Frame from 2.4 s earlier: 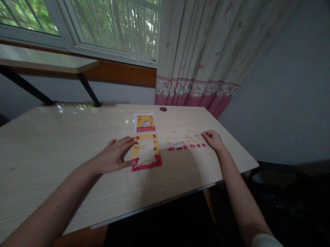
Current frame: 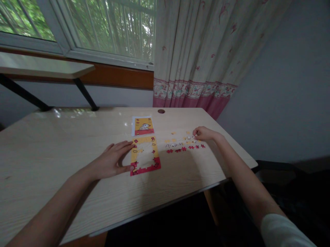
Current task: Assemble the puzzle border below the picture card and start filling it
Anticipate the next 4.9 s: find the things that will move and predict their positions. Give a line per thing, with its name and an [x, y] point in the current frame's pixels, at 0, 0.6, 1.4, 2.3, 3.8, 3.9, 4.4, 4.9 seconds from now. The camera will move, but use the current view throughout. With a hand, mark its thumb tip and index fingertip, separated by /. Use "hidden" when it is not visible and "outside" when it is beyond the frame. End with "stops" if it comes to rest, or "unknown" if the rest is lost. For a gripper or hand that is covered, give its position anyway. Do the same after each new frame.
white puzzle piece with dark markings: [194, 135] [206, 139] [208, 143] [194, 144] [208, 144] [208, 144] [199, 140] [200, 140]
right hand: [196, 138]/[195, 138] [208, 140]/[207, 140] [208, 142]/[209, 144] [196, 144]/[194, 145] [208, 142]/[208, 142] [208, 142]/[207, 142] [198, 141]/[199, 140] [200, 141]/[199, 140]

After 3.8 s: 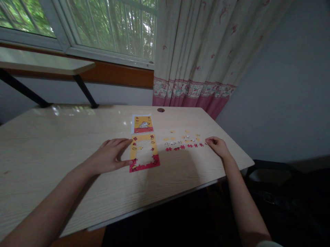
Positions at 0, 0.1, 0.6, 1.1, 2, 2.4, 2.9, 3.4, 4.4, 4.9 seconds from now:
white puzzle piece with dark markings: [206, 143] [206, 143] [198, 139] [199, 139] [207, 143] [207, 143] [207, 143] [208, 144] [139, 162] [160, 150]
right hand: [207, 141]/[206, 141] [207, 141]/[206, 141] [197, 139]/[198, 139] [199, 140]/[198, 139] [211, 138]/[209, 138] [209, 140]/[208, 140] [210, 145]/[206, 142] [209, 145]/[206, 143] [143, 162]/[142, 163] [162, 149]/[163, 149]

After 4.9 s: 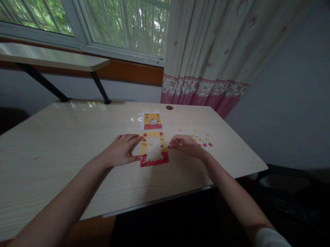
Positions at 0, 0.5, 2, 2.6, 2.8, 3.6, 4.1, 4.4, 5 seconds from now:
white puzzle piece with dark markings: [169, 147] [218, 142] hidden [216, 144] stops
left hand: [142, 157]/[143, 138] [141, 157]/[142, 139] [141, 157]/[142, 139] [141, 157]/[142, 139] [141, 157]/[141, 139] [142, 157]/[142, 139] [142, 156]/[142, 139] [142, 154]/[142, 139] [142, 151]/[142, 138]
right hand: [171, 146]/[171, 146] [219, 142]/[218, 144] [193, 147]/[192, 145] [190, 146]/[187, 145] [184, 149]/[180, 147] [188, 150]/[188, 149] stops

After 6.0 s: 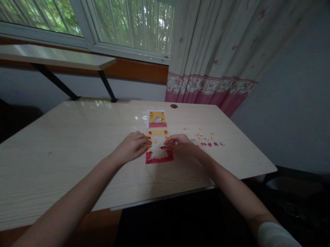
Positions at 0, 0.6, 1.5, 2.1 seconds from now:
red puzzle piece with dark patch: [163, 148] [160, 145] [195, 139] [191, 148]
right hand: [165, 148]/[165, 146] [162, 146]/[162, 143] [197, 139]/[196, 138] [197, 144]/[194, 144]

